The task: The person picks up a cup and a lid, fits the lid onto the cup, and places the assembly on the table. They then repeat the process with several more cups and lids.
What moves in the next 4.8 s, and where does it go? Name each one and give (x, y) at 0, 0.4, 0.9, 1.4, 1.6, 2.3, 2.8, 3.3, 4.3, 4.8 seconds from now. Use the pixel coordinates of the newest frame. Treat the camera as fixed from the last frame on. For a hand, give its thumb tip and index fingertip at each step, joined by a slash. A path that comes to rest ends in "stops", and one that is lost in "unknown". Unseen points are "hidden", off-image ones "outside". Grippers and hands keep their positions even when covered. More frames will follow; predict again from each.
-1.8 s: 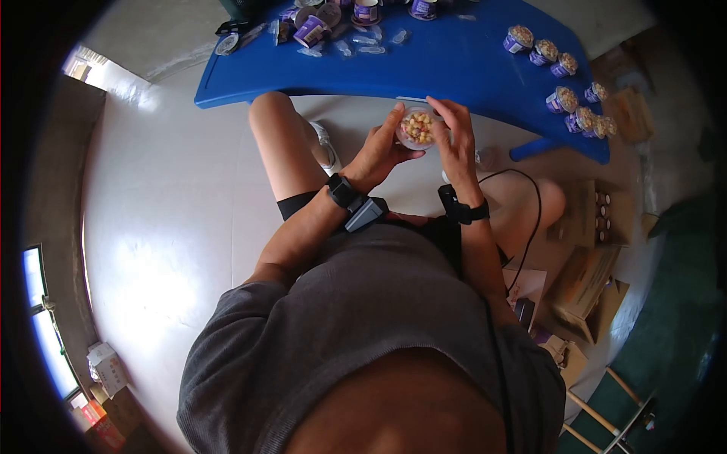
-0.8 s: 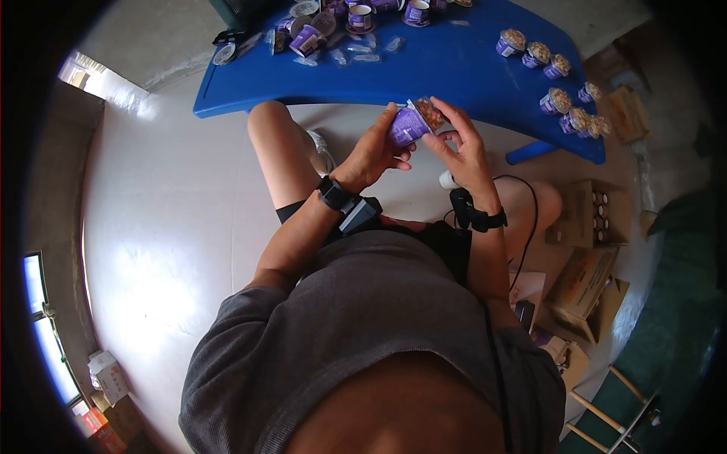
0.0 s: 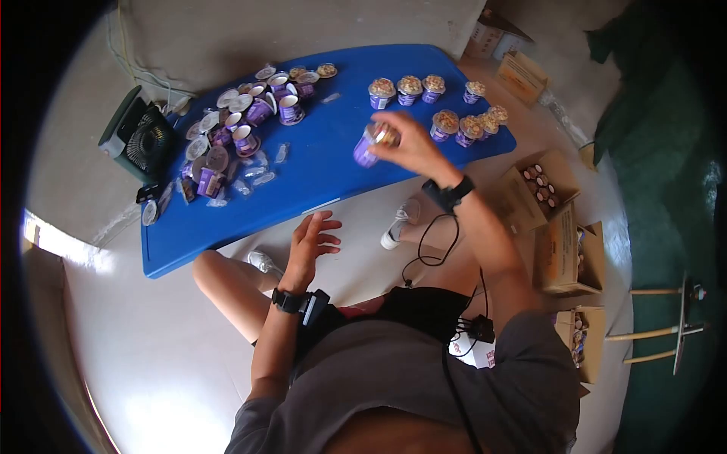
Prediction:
purple cup with cereal dome lid: (374, 143) (472, 89) stops
purple sealed cup: (210, 182) (210, 182) (210, 182) (210, 182) (210, 182) (210, 182) (210, 182) (210, 182) (288, 150) (291, 156)
left hand: (316, 212)/(331, 215) (323, 220)/(331, 222) (322, 218)/(329, 219) (302, 208)/(308, 206) (288, 188)/(293, 180) (92, 424)/(71, 374) outside/(128, 437) (67, 346)/(70, 335) (206, 212)/(208, 197) (226, 182)/(232, 183)
right hand: (372, 150)/(377, 119) (464, 83)/(479, 73) (464, 88)/(474, 85) (435, 133)/(429, 107) (364, 119)/(360, 100) unknown

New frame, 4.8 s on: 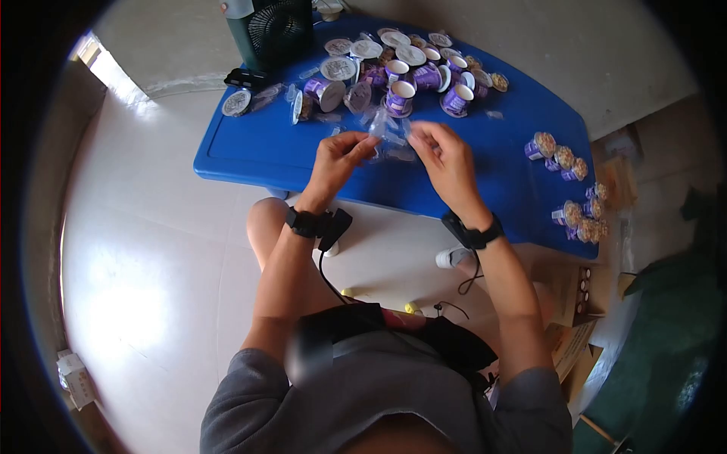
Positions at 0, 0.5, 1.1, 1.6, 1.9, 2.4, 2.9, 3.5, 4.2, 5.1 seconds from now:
purple sealed cup: (448, 156) (449, 165) (449, 165) (449, 165) (449, 165) (449, 165) (451, 169) (449, 169) (451, 181) (443, 197)
clear dome lid with cereal: (480, 77) (480, 77) (480, 77) (480, 77) (480, 77) (490, 123) (453, 160) (451, 161) (451, 186) (443, 197)
small wrapped plastic spoon: (406, 128) (464, 144) (449, 163) (449, 163) (449, 163) (449, 163) hidden hidden hidden hidden
left hand: (374, 140)/(377, 144) (403, 160)/(402, 158) (410, 165)/(408, 161) (414, 163)/(412, 159) (415, 160)/(413, 156) (419, 157)/(420, 147) (435, 156)/(438, 150) (435, 154)/(439, 145) (439, 164)/(447, 156) (434, 166)/(444, 185)
right hand: (408, 145)/(414, 134) (466, 145)/(462, 133) (454, 149)/(455, 137) (496, 96)/(487, 77) (486, 81)/(479, 76) (510, 131)/(503, 122) (474, 162)/(465, 152) (468, 163)/(460, 151) (477, 173)/(460, 161) (475, 172)/(457, 182)

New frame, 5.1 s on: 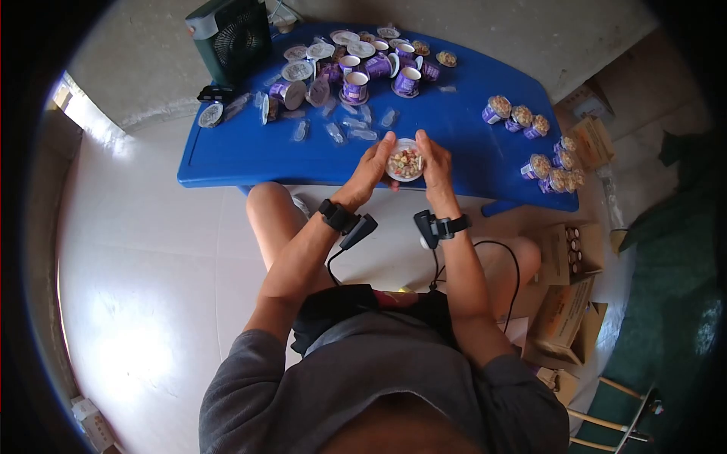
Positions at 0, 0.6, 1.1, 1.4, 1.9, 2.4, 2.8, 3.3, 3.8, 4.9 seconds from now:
purple sealed cup: (404, 161) (405, 160) (407, 155) (409, 166) (410, 158) (404, 158) (404, 155) (403, 152) (398, 163) (413, 142)
clear dome lid with cereal: (404, 161) (405, 159) (408, 153) (410, 165) (411, 155) (404, 157) (404, 155) (404, 152) (409, 165) (430, 128)
left hand: (390, 133)/(405, 152) (387, 132)/(405, 148) (382, 132)/(397, 144) (390, 131)/(411, 147) (388, 133)/(409, 152) (377, 134)/(395, 142) (389, 130)/(411, 147) (388, 133)/(409, 145) (377, 137)/(392, 143) (400, 157)/(392, 127)
right hand: (428, 131)/(416, 147) (427, 127)/(409, 143) (430, 129)/(410, 135) (411, 132)/(405, 150) (421, 127)/(409, 147) (432, 133)/(408, 144) (424, 126)/(408, 144) (417, 127)/(402, 149) (421, 135)/(405, 156) (412, 158)/(435, 128)

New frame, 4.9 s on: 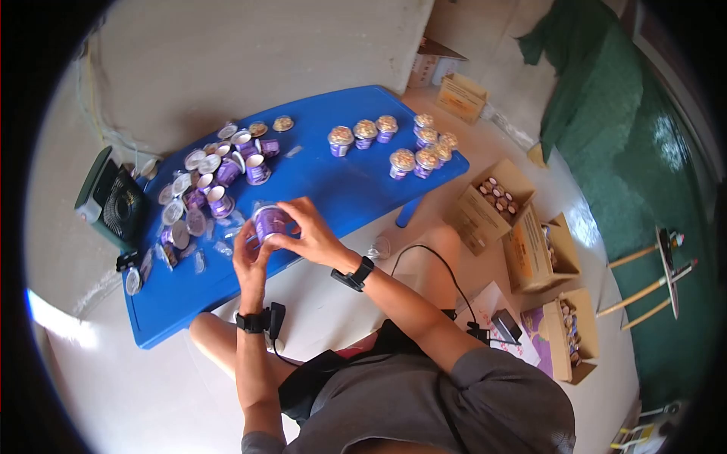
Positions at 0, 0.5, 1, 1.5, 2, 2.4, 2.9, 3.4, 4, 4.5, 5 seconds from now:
purple sealed cup: (270, 225) (258, 229) (265, 232) (271, 231) (271, 236) (268, 229) (269, 232) (272, 236) (275, 236) (273, 238) (268, 243)
clear dome lid with cereal: (265, 211) (249, 221) (255, 222) (265, 220) (263, 226) (261, 219) (259, 222) (264, 225) (268, 225) (266, 228) (269, 232)
left hand: (269, 242)/(253, 221) (272, 237)/(255, 222) (271, 240)/(255, 223) (278, 240)/(259, 219) (282, 242)/(261, 221) (282, 240)/(260, 219) (284, 241)/(263, 221) (286, 245)/(262, 221) (287, 245)/(263, 219) (282, 246)/(262, 220) (290, 247)/(267, 219)
right hand: (274, 239)/(277, 203) (274, 226)/(280, 212) (274, 231)/(283, 210) (279, 236)/(285, 210) (282, 239)/(284, 209) (283, 232)/(289, 207) (283, 238)/(288, 212) (284, 243)/(290, 210) (284, 242)/(290, 212) (288, 244)/(288, 214) (278, 231)/(277, 210)

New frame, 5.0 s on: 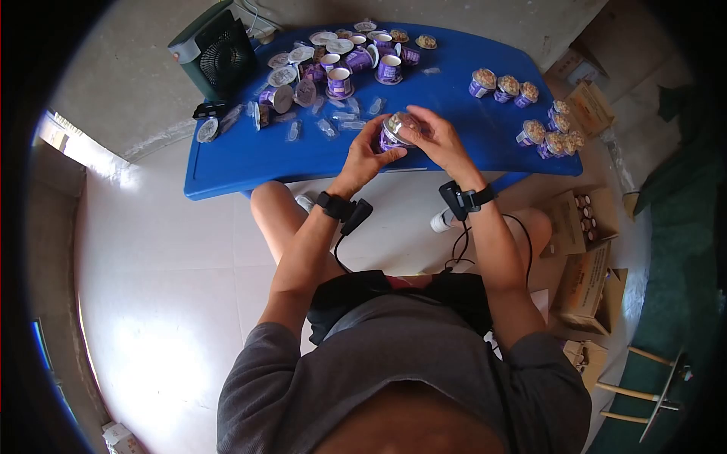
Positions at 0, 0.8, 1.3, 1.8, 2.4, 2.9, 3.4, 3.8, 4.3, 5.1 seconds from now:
purple sealed cup: (393, 136) (477, 114) (528, 81) (542, 101) (536, 105) stops
clear dome lid with cereal: (403, 126) (485, 102) (538, 73) (548, 93) (543, 96) stops
purple sealed cup: (390, 70) (390, 70) (390, 70) (390, 70) (389, 70) (385, 111) (389, 133) stops
small wrapped plastic spoon: (432, 70) (432, 70) (432, 70) (432, 70) (432, 70) (432, 70) (428, 68) (432, 81) (390, 123) (389, 125)
left hand: (406, 153)/(392, 116) (397, 143)/(390, 128) (390, 137)/(387, 127) (385, 135)/(383, 126) (385, 136)/(381, 129) (388, 133)/(362, 105) (395, 148)/(378, 110) (397, 145)/(376, 109) (392, 146)/(374, 116) (402, 157)/(396, 116)
right hand: (402, 132)/(406, 112) (475, 114)/(487, 96) (525, 81)/(541, 70) (542, 103)/(550, 92) (389, 62)/(401, 52) (400, 94)/(385, 102) (432, 71)/(425, 65) (434, 88)/(434, 83) (397, 122)/(393, 116) (430, 57)/(430, 57)

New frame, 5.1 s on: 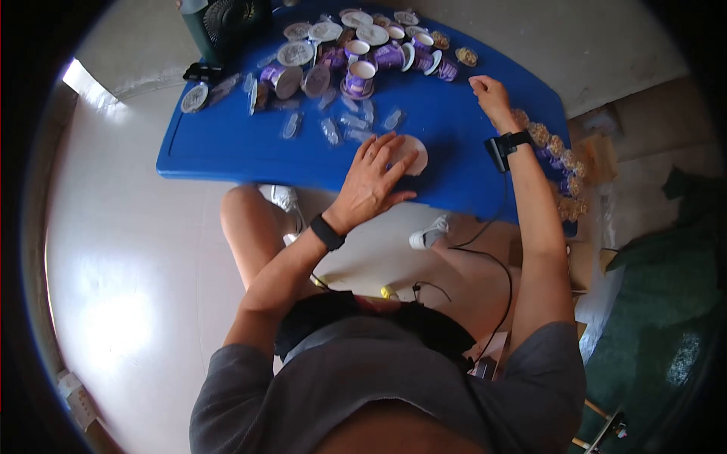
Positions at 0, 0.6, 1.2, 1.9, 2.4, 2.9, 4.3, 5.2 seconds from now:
purple sealed cup: (409, 157) (409, 157) (409, 157) (409, 161) (409, 163) (408, 164) (409, 158) (401, 188)
clear dome lid with cereal: (467, 57) (468, 62) (427, 147) (411, 152) (410, 153) (411, 154) (415, 176) (399, 192)
left hand: (410, 195)/(419, 151) (394, 164)/(384, 131) (381, 151)/(387, 143) (391, 147)/(395, 141) (391, 147)/(398, 138) (392, 149)/(400, 135) (397, 159)/(405, 135) (381, 157)/(415, 174)
right hand: (470, 79)/(469, 79) (466, 63)/(473, 56) (425, 158)/(432, 127) (430, 146)/(420, 139) (429, 150)/(420, 139) (428, 150)/(419, 138) (447, 176)/(433, 150) (432, 181)/(416, 169)

